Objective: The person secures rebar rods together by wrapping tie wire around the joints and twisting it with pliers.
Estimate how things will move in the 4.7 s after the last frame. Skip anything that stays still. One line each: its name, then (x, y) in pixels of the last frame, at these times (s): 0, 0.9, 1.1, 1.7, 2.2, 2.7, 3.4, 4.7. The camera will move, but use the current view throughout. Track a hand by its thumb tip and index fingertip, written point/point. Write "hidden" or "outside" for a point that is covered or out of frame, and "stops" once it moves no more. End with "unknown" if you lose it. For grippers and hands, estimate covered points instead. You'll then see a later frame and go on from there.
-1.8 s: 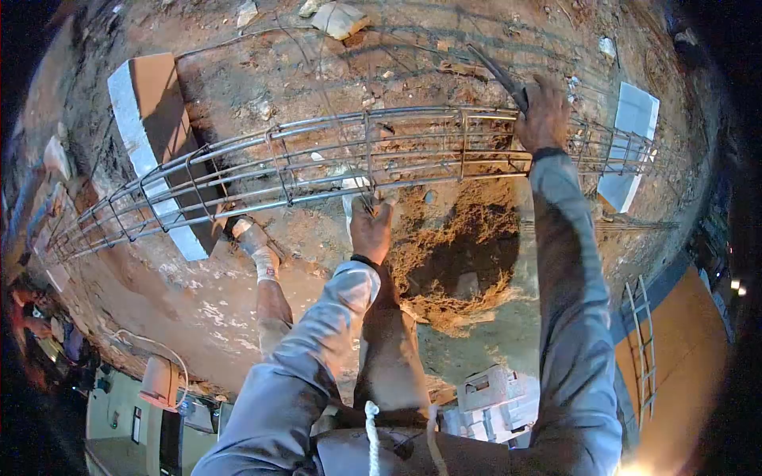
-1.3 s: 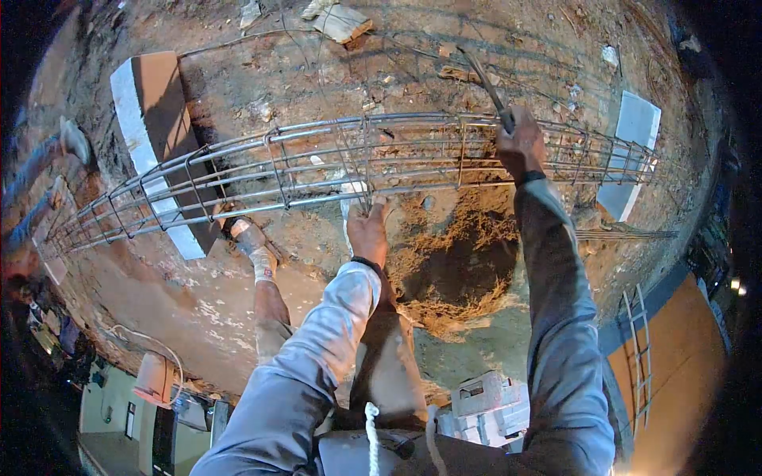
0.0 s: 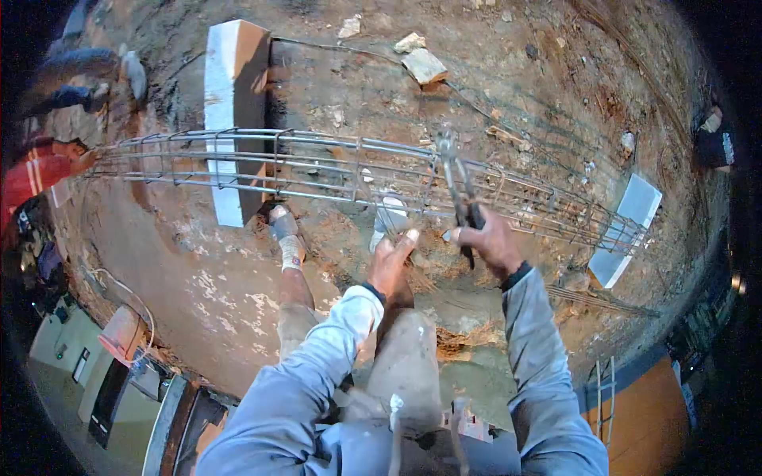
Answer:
long metal tying pliers: (458, 190) (416, 172) (349, 137) (376, 71) (386, 75) (430, 94) (347, 346) (272, 195)
thin tie wire: (388, 223) (359, 213) (361, 213) (367, 213) (372, 212) (348, 239) (115, 381) (61, 320)
left hand: (411, 235)/(415, 229) (370, 216)/(376, 214) (388, 226)/(388, 212) (381, 206)/(397, 210) (378, 223)/(387, 243) (367, 279)/(370, 275) (118, 389)/(118, 378) (59, 320)/(69, 323)
right hand: (456, 235)/(464, 225) (396, 216)/(406, 206) (342, 181)/(351, 167) (389, 87)/(390, 75) (394, 85)/(393, 76) (453, 126)/(447, 112) (340, 414)/(354, 399) (267, 272)/(268, 264)

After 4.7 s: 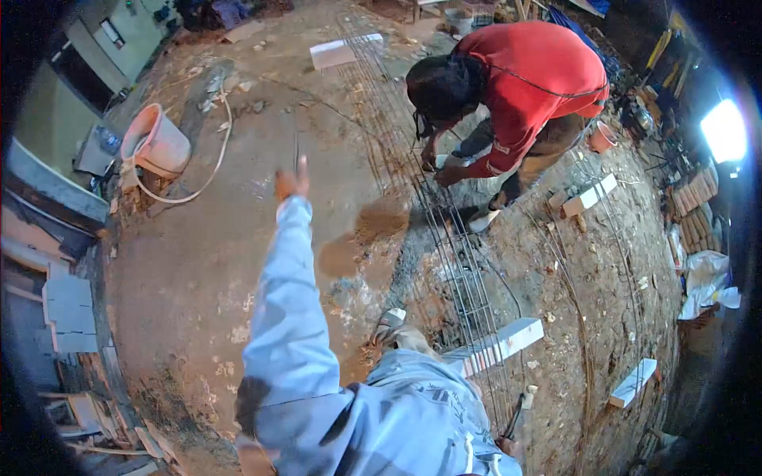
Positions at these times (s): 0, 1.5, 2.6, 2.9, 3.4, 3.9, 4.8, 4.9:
long metal tying pliers: (516, 419) (504, 433) (500, 416) stops
thin tie wire: (295, 152) (485, 386) (478, 409) (484, 410) (485, 406) (482, 403) (480, 405) (475, 404)
left hand: (305, 158)/(283, 165) (486, 394)/(484, 391) (490, 409)/(489, 405) (492, 408)/(488, 403) (492, 407)/(490, 404) (481, 403)/(478, 404) stops
right hand: (489, 434)/(491, 432) (499, 434)/(496, 441) (470, 414)/(471, 410) (481, 411)/(482, 407) (479, 406)/(477, 403) (484, 406)/(478, 408) (478, 409)/(478, 409) (483, 408)/(484, 409)

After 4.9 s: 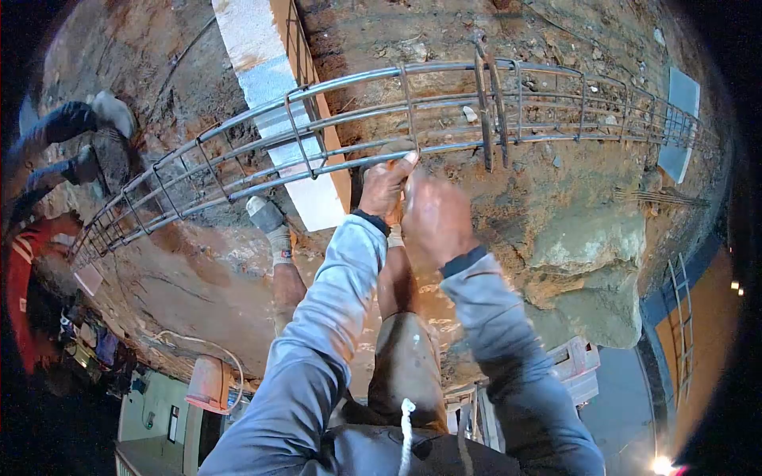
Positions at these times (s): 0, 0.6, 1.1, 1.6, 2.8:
long metal tying pliers: (491, 104) (491, 104) (463, 208) (451, 199) (432, 228)
left hand: (410, 160)/(410, 160) (416, 156)/(422, 174) (414, 175)/(407, 170) (409, 186)/(410, 204) (440, 178)/(443, 183)
right hand: (413, 195)/(417, 190) (479, 139)/(500, 131) (459, 231)/(463, 217) (468, 244)/(465, 189) (434, 261)/(427, 273)

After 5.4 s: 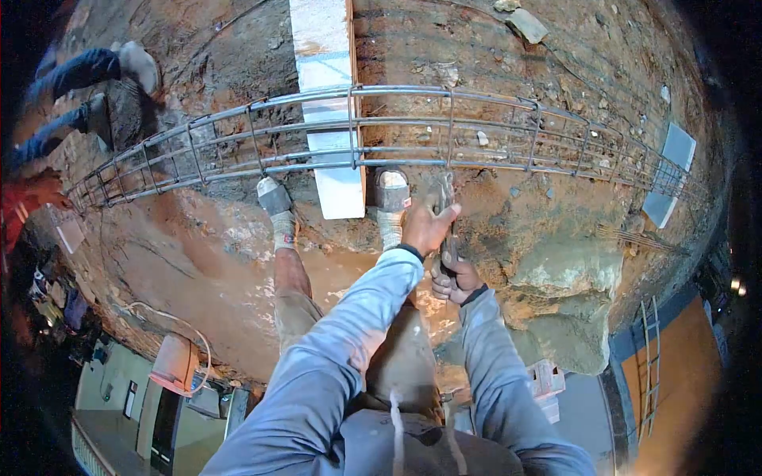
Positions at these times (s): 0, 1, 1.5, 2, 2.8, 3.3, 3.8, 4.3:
long metal tying pliers: (449, 228) (449, 236) (441, 227) (437, 221) (466, 140) stops
thin tie wire: (443, 184) (446, 182) (446, 178) (421, 190) (373, 199) (374, 178) (380, 169) (353, 174)
left hand: (454, 200)/(444, 199) (462, 196)/(469, 208) (456, 189)/(457, 194) (424, 198)/(423, 194) (368, 197)/(375, 202) (371, 168)/(360, 159) (387, 153)/(373, 150) (342, 177)/(341, 173)
right hand: (448, 254)/(438, 266) (454, 256)/(436, 262) (425, 261)/(426, 266) (431, 249)/(434, 245) (392, 212)/(401, 190) (386, 184)/(382, 174) (381, 173)/(379, 166) (360, 177)/(361, 178)

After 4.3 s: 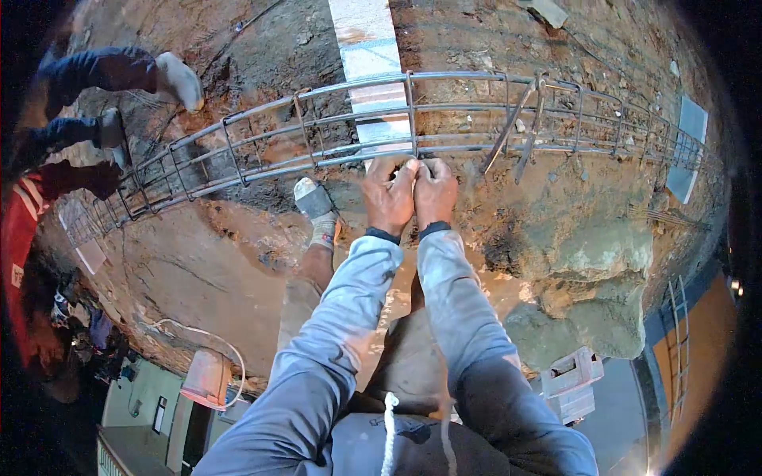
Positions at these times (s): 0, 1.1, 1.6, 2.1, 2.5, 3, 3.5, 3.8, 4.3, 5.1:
long metal tying pliers: (523, 125) (523, 125) (523, 125) (523, 125) (523, 125) (523, 125) (523, 159) (446, 195) (452, 186) (439, 211)
left hand: (410, 164)/(407, 160) (403, 161)/(404, 152) (394, 137)/(405, 139) (411, 149)/(415, 149) (410, 150)/(419, 154) (417, 154)/(429, 165) (411, 161)/(423, 170) (407, 167)/(418, 170) (407, 171)/(419, 174) (444, 175)/(445, 179)
right hand: (421, 165)/(421, 167) (414, 157)/(422, 166) (422, 170)/(425, 169) (415, 185)/(418, 177) (446, 158)/(449, 160) (505, 137)/(537, 133) (496, 178)/(504, 183) (450, 223)/(453, 197) (481, 218)/(467, 171) (424, 254)/(435, 235)

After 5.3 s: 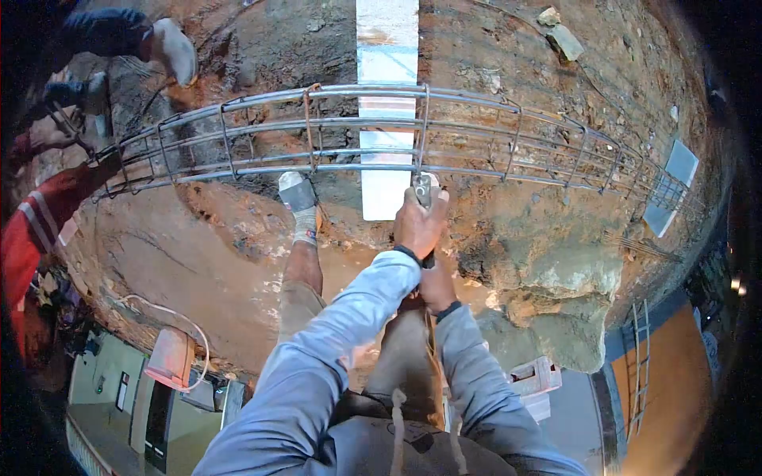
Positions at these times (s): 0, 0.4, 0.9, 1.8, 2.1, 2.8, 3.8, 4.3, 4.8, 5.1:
long metal tying pliers: (426, 220) (437, 235) (432, 231) (429, 221) (433, 228) (431, 249) (413, 264) (354, 230) (339, 162) (349, 128)
thin tie wire: (420, 174) (422, 176) (422, 183) (421, 176) (418, 178) (419, 187) (398, 207) (320, 193) (230, 198) (232, 196)
left hand: (440, 194)/(429, 192) (438, 187)/(443, 195) (445, 205)/(440, 200) (438, 191)/(425, 199) (434, 192)/(417, 204) (432, 210)/(433, 212) (381, 201)/(413, 202) (307, 198)/(335, 199) (230, 204)/(241, 210) (231, 198)/(240, 202)
right hand: (411, 266)/(415, 263) (419, 270)/(436, 260) (424, 268)/(428, 273) (425, 263)/(434, 262) (433, 258)/(433, 262) (430, 265)/(422, 269) (426, 287)/(411, 268) (362, 259)/(375, 230) (340, 193)/(362, 174) (308, 193)/(324, 165)

